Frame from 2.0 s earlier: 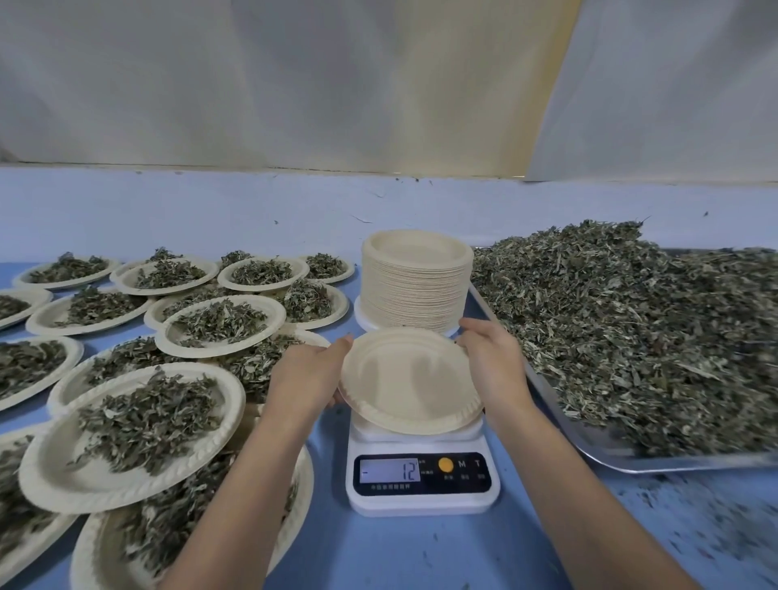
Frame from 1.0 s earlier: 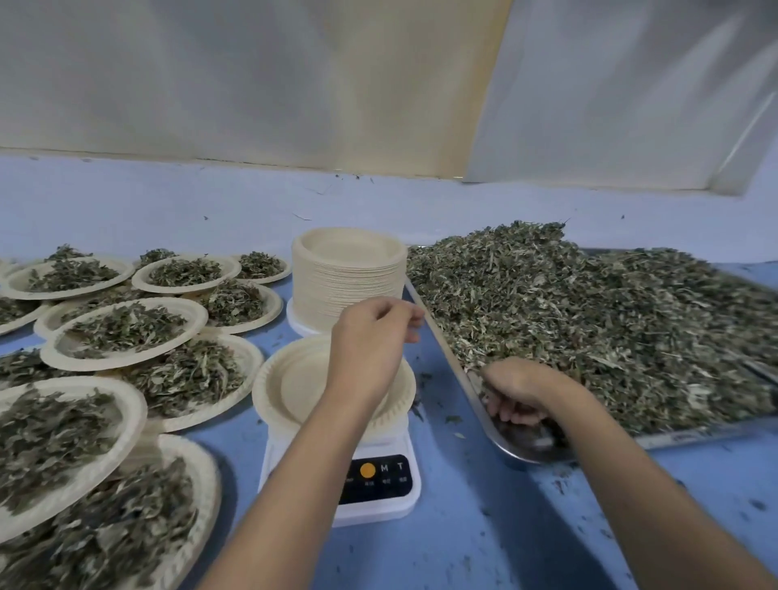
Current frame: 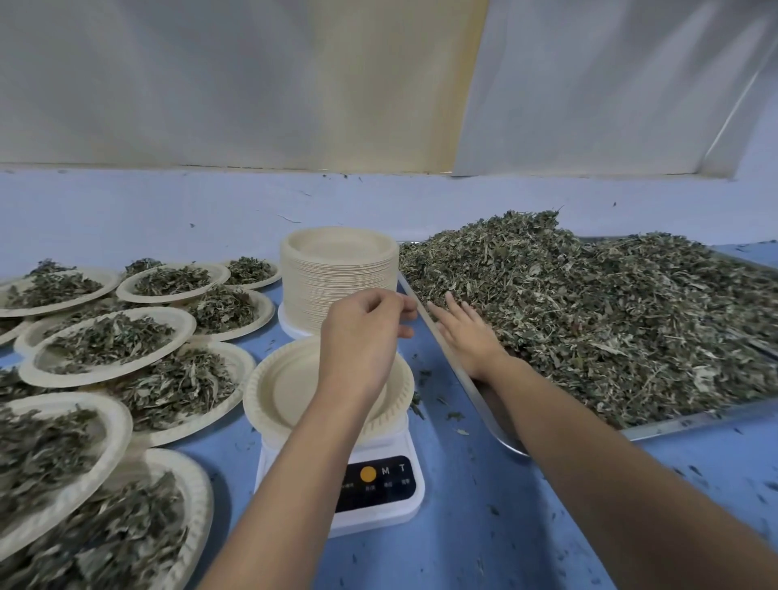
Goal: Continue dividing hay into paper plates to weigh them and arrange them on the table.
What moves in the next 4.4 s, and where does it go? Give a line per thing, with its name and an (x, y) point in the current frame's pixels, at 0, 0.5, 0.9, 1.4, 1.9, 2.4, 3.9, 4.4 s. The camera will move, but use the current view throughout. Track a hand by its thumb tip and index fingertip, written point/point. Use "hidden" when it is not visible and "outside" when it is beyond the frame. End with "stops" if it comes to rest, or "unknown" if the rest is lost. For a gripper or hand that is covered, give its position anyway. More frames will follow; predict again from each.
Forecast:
handful of dried hay: hidden hidden (479, 295) (338, 305) (330, 357) (335, 389) stops
left hand: (392, 296)/(420, 303) (380, 299)/(409, 303) (373, 295)/(401, 299) (259, 290)/(277, 281) (260, 293)/(283, 284) (263, 294)/(284, 282) (377, 288)/(402, 286) (376, 295)/(399, 291)
right hand: (435, 321)/(427, 301) (443, 325)/(446, 325) (482, 269)/(475, 275) (331, 267)/(328, 284) (310, 332)/(296, 320) (320, 307)/(313, 300) (468, 340)/(484, 330) (447, 337)/(455, 328)

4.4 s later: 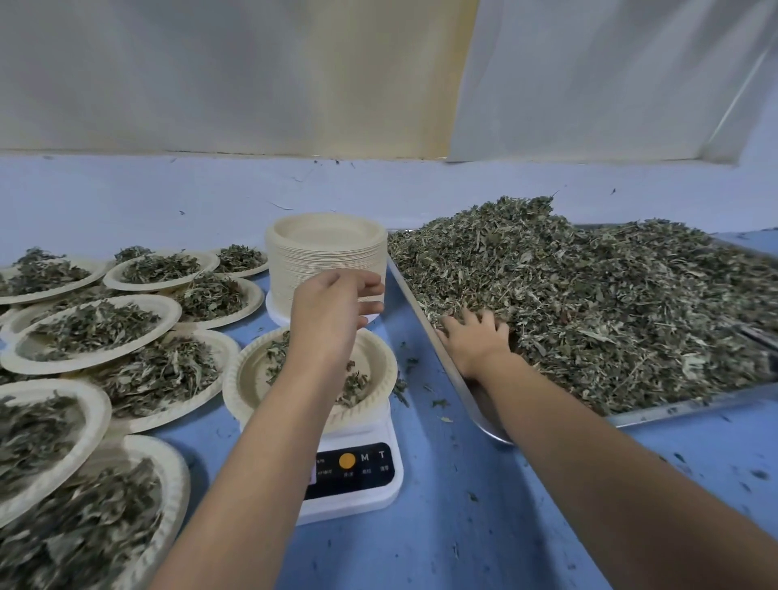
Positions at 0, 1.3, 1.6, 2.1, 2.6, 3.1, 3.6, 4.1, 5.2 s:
handful of dried hay: hidden (280, 284) (287, 299) (273, 303) (268, 300) (262, 302) stops
left hand: (357, 281)/(380, 277) (277, 267)/(289, 265) (291, 275)/(303, 275) (269, 279)/(276, 278) (263, 279)/(270, 280) (260, 279)/(266, 278) (257, 279)/(263, 278) stops
right hand: (435, 325)/(445, 317) (269, 265)/(270, 273) (284, 268)/(287, 271) (326, 253)/(331, 272) (311, 299)/(306, 290) (301, 281)/(297, 266) (304, 280)/(294, 266) (301, 279)/(282, 270) (329, 297)/(284, 278)

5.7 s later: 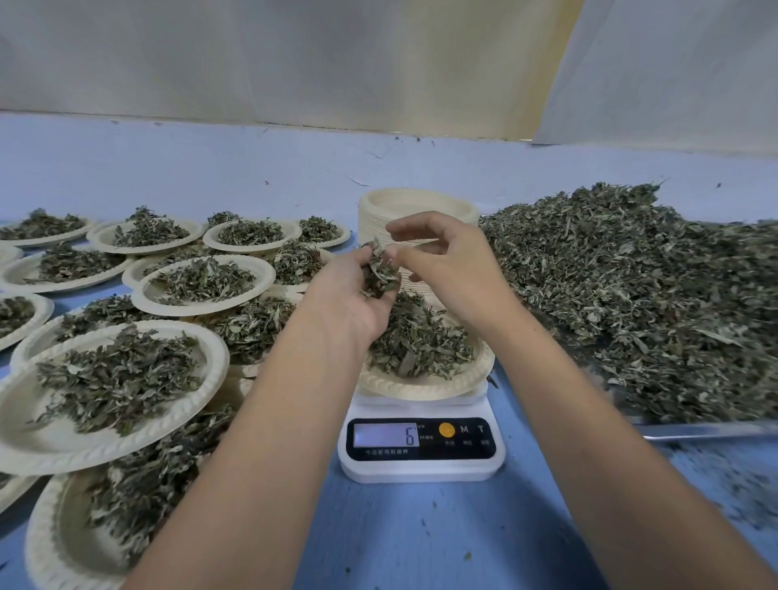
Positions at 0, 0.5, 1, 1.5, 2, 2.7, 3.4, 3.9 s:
handful of dried hay: (379, 271) (384, 272) (372, 269) (381, 270) (461, 239) hidden hidden hidden
left hand: (380, 250)/(386, 246) (385, 251)/(394, 239) (369, 249)/(383, 238) (381, 249)/(389, 244) (461, 242)/(472, 223) (584, 323)/(625, 307) (386, 251)/(400, 226) (332, 305)/(327, 280)
right hand: (386, 250)/(384, 229) (396, 261)/(387, 252) (426, 244)/(408, 254) (383, 262)/(379, 243) (463, 248)/(467, 232) (612, 318)/(586, 320) (492, 262)/(479, 280) (478, 299)/(473, 326)

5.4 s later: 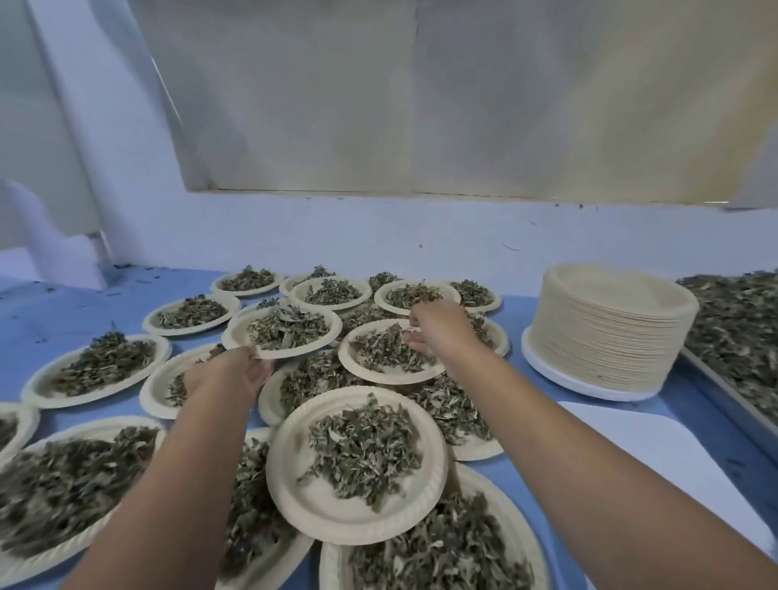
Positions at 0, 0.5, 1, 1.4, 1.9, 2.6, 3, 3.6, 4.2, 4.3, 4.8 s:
beige paper plate: (620, 290) (620, 290) (620, 290) (620, 290) (625, 288) (623, 278) (668, 386) (657, 453) (694, 474) stops
right hand: (413, 316)/(406, 324) (418, 325)/(413, 337) (463, 313)/(452, 327) (612, 293)/(595, 277) (631, 310)/(607, 305) (611, 345)/(596, 317) (755, 351)/(725, 324) (728, 408)/(684, 410) (768, 396)/(731, 397) outside/(759, 381) outside

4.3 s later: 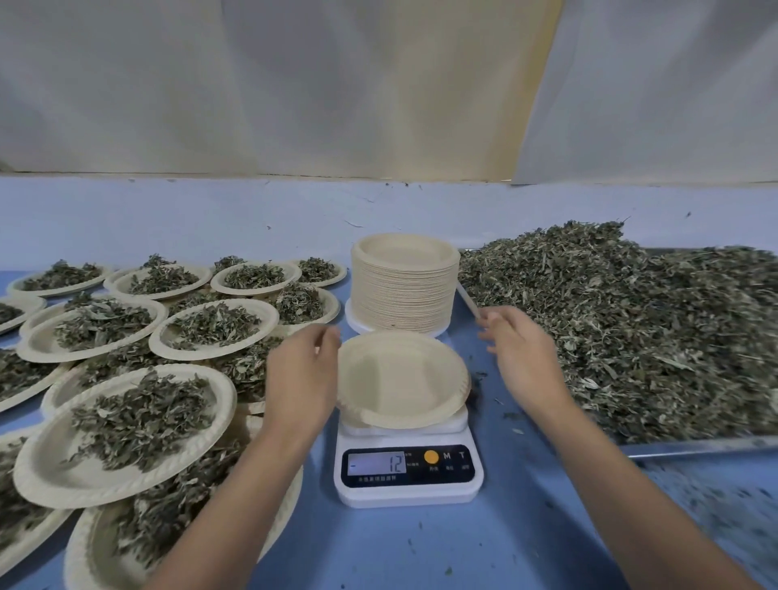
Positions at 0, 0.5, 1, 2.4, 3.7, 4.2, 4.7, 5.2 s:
handful of dried hay: hidden hidden hidden (401, 307) (417, 319) (403, 365) stops
left hand: (328, 323)/(340, 340) (471, 298)/(495, 310) (457, 302)/(483, 312) (344, 284)/(363, 273) (350, 291)/(367, 277) (353, 293)/(367, 290) (399, 301)/(424, 297) (474, 298)/(487, 293)
right hand: (494, 313)/(477, 309) (543, 348)/(544, 359) (519, 322)/(521, 313) (397, 273)/(396, 288) (413, 279)/(401, 273) (384, 308)/(368, 303) (460, 304)/(444, 301) (520, 349)/(532, 343)

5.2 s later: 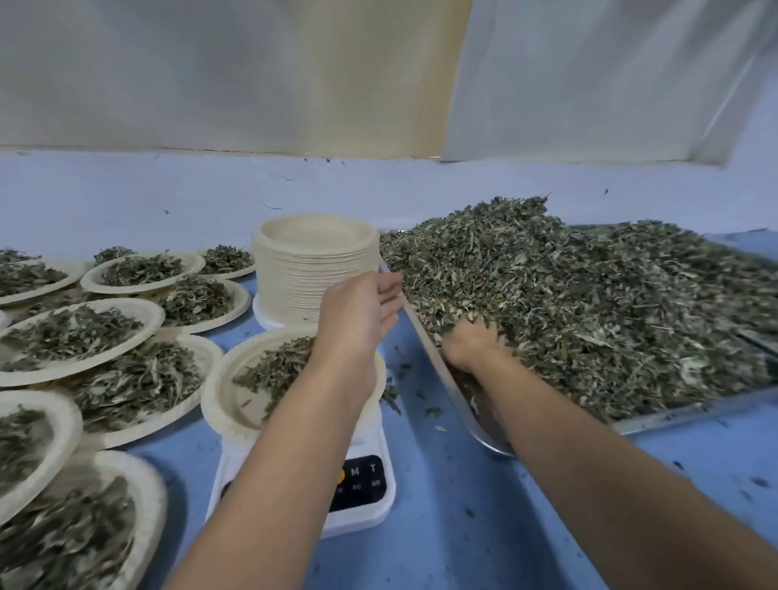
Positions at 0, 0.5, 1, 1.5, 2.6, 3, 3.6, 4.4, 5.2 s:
handful of dried hay: hidden hidden hidden hidden hidden hidden (440, 299) (279, 320) (321, 274)
left hand: (385, 283)/(401, 277) (372, 280)/(394, 268) (378, 284)/(402, 274) (378, 282)/(405, 271) (373, 288)/(399, 277) (357, 283)/(382, 270) (317, 258)/(339, 246) (234, 274)/(257, 260) (239, 279)/(262, 260)
right hand: (449, 335)/(462, 327) (415, 311)/(422, 290) (421, 291)/(418, 290) (459, 387)/(477, 416) (409, 305)/(402, 286) (411, 305)/(408, 297) (444, 280)/(442, 284) (274, 282)/(266, 313) (328, 241)/(307, 250)

